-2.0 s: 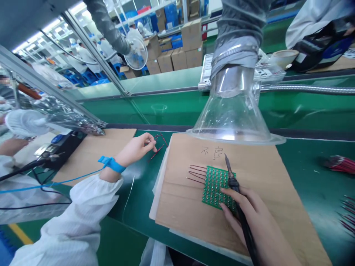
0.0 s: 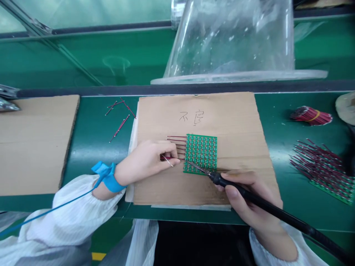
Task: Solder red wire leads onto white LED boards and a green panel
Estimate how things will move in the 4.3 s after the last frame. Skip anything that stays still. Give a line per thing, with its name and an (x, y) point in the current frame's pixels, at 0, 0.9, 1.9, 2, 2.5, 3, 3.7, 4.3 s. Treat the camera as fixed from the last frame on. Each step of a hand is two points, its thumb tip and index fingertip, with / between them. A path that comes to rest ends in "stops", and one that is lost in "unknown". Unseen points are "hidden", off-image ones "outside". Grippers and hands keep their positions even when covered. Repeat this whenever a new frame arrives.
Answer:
black soldering iron: (252, 198) (254, 191) (227, 170) (221, 169) (237, 170) (245, 181) (260, 190) (261, 194)
thin silver solder wire: (168, 161) (168, 161) (169, 157) (164, 155) (166, 167) (170, 164) stops
left hand: (176, 160)/(174, 163) (179, 159)/(173, 162) (180, 157)/(173, 160) (174, 156)/(169, 157) (183, 162)/(182, 160) (182, 159)/(179, 163) (179, 159)/(178, 165) (179, 160)/(177, 167)
right hand: (223, 185)/(222, 179) (226, 183)/(225, 175) (211, 173)/(209, 164) (204, 171)/(203, 162) (217, 170)/(217, 161) (229, 174)/(239, 162) (238, 185)/(240, 174) (236, 185)/(235, 177)

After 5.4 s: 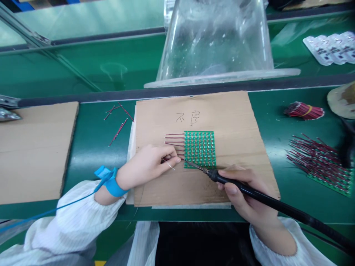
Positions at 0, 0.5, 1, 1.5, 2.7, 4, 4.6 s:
black soldering iron: (247, 191) (246, 191) (245, 186) (245, 186) (243, 180) (245, 197) (244, 195)
right hand: (221, 185)/(218, 174) (221, 184)/(218, 174) (222, 182)/(219, 171) (221, 181)/(219, 170) (227, 175)/(235, 160) (222, 185)/(222, 183) (220, 185)/(220, 182)

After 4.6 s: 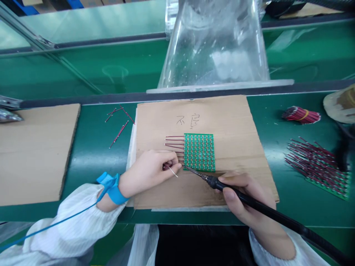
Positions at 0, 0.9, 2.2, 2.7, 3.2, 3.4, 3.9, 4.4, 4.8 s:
black soldering iron: (243, 198) hidden (245, 160) (246, 169) (244, 170) (242, 170) (241, 170) (241, 168) (241, 167)
green circuit panel: (199, 152) hidden (198, 171) stops
thin silver solder wire: (172, 171) (166, 151) (169, 151) (172, 159) (172, 158) stops
small bunch of red wire leads: (168, 166) (162, 147) (165, 147) (167, 158) stops
left hand: (179, 165)/(168, 172) (170, 153)/(173, 154) (176, 147)/(175, 150) (176, 155)/(174, 160) stops

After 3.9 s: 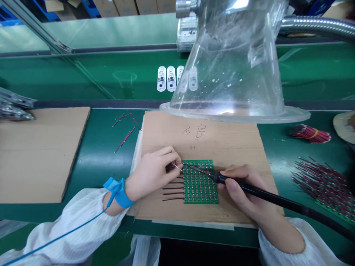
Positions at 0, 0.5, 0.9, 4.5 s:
black soldering iron: (247, 188) (247, 185) (247, 185) (257, 170)
strip of four white LED boards: (177, 78) (177, 78) (177, 78) (172, 124)
thin silver solder wire: (177, 167) (178, 167) (178, 166) (127, 164)
left hand: (179, 165)/(177, 169) (179, 165)/(177, 168) (179, 164)/(178, 168) (163, 117)/(155, 114)
right hand: (223, 180)/(222, 178) (224, 177)/(222, 175) (224, 178)/(221, 175) (245, 172)/(241, 166)

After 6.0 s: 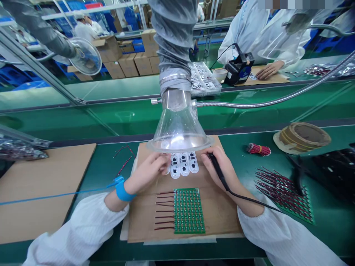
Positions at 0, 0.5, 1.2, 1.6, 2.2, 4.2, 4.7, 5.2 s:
black soldering iron: (214, 163) (212, 164) (228, 158) (229, 160) (227, 160) (225, 169) (223, 168) (220, 169)
left hand: (172, 156)/(168, 162) (199, 162)/(192, 168) (165, 148)/(164, 147) (167, 149)/(165, 151) (167, 149)/(165, 152) (163, 150)/(165, 150) stops
right hand: (200, 157)/(199, 156) (203, 158)/(201, 162) (218, 153)/(220, 150) (221, 153)/(221, 159) (219, 154)/(220, 159) (208, 161)/(207, 163) (208, 160)/(207, 164) (203, 163)/(204, 167)

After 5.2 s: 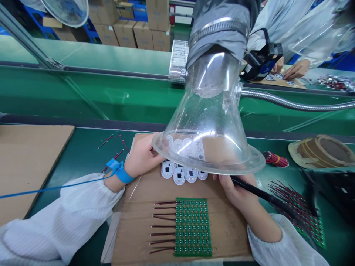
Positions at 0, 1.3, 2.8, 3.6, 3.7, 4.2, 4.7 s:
black soldering iron: (239, 181) (230, 182) (213, 173) (207, 171) (207, 170) (205, 170) (254, 196)
thin silver solder wire: (135, 188) (158, 150) (156, 146) (156, 147) (156, 147) (157, 147) (125, 200)
left hand: (168, 148)/(168, 145) (163, 148)/(160, 153) (154, 147)/(153, 148) (153, 148)/(151, 149) (153, 148)/(151, 149) (152, 149)/(152, 149) (165, 168)/(166, 171)
right hand: (217, 169)/(215, 174) (213, 170)/(211, 179) (200, 163)/(199, 163) (196, 162)/(195, 162) (194, 163)/(193, 161) (190, 164)/(190, 162) (246, 186)/(238, 185)

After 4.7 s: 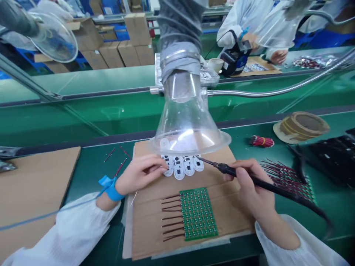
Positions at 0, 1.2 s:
black soldering iron: (241, 174) (248, 191)
thin silver solder wire: (134, 198) (162, 201)
left hand: (164, 167)/(166, 169) (191, 166)/(190, 168)
right hand: (233, 167)/(229, 169) (237, 183)/(234, 183)

